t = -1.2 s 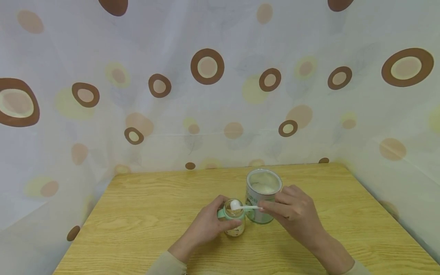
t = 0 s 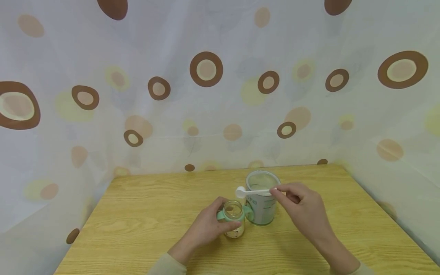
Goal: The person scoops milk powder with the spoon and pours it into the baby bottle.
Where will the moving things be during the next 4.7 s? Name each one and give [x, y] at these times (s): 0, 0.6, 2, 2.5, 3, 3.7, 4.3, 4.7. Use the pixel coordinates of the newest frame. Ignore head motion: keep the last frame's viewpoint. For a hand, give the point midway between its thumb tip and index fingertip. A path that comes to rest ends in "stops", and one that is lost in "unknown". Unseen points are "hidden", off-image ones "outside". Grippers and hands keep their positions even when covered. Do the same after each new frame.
white plastic measuring spoon: [253, 192] [264, 181] [265, 183] [264, 186] [266, 187] [270, 190] stops
right hand: [275, 190] [284, 180] [276, 183] [275, 182] [279, 182] [281, 187] [277, 188] [276, 188]

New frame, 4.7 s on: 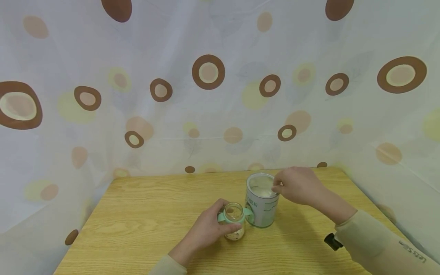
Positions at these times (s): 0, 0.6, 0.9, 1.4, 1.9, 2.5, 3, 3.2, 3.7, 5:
white plastic measuring spoon: [271, 192] [272, 192] [273, 191] [272, 189] [269, 188] [271, 184] [272, 188] [272, 188] [272, 187] [272, 183]
right hand: [276, 190] [276, 188] [277, 187] [280, 183] [284, 181] [289, 179] [288, 183] [289, 183] [289, 183] [294, 183]

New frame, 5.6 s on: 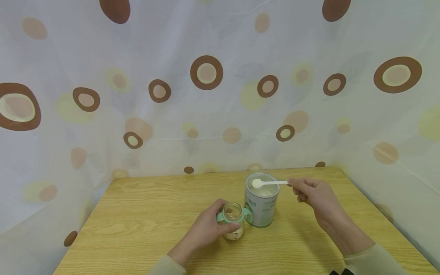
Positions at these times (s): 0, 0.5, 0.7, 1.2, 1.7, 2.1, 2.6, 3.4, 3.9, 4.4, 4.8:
white plastic measuring spoon: [269, 183] [264, 186] [260, 189] [252, 200] [247, 205] [245, 207] [244, 208] [242, 211] [241, 212] [242, 210] [248, 203]
right hand: [291, 183] [286, 184] [282, 187] [276, 196] [271, 203] [267, 203] [263, 202] [258, 209] [259, 211] [261, 209] [267, 202]

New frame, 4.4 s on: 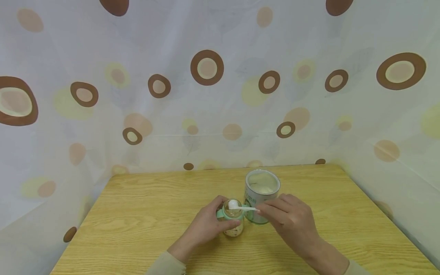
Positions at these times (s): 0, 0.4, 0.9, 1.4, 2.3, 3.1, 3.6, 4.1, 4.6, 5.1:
white plastic measuring spoon: [243, 208] [248, 200] [249, 198] [259, 187] [274, 176] [268, 181] [264, 183] [264, 186] [263, 187] [263, 190]
right hand: [261, 207] [267, 199] [271, 194] [283, 186] [290, 172] [277, 181] [274, 184] [272, 183] [273, 184] [270, 187]

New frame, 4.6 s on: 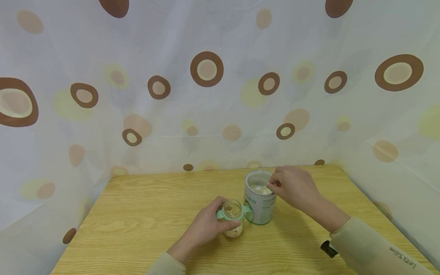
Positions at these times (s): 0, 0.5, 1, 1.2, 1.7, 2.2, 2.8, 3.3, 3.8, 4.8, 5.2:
white plastic measuring spoon: [263, 188] [263, 190] [262, 190] [262, 190] [264, 188] [266, 186] [272, 187] [272, 185] [272, 183] [272, 180] [269, 180]
right hand: [272, 185] [270, 187] [269, 188] [269, 188] [271, 186] [277, 180] [288, 183] [289, 180] stops

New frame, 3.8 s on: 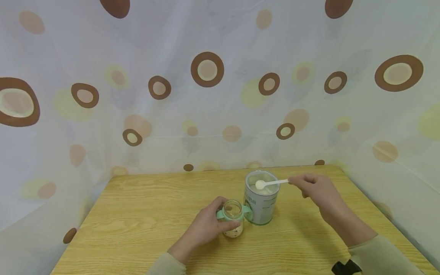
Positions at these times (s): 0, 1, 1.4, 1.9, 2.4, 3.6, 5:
white plastic measuring spoon: [272, 183] [272, 180] [269, 180] [260, 187] [252, 197] [243, 207] [243, 208]
right hand: [290, 181] [292, 181] [291, 179] [283, 186] [273, 194] [260, 206] [260, 207]

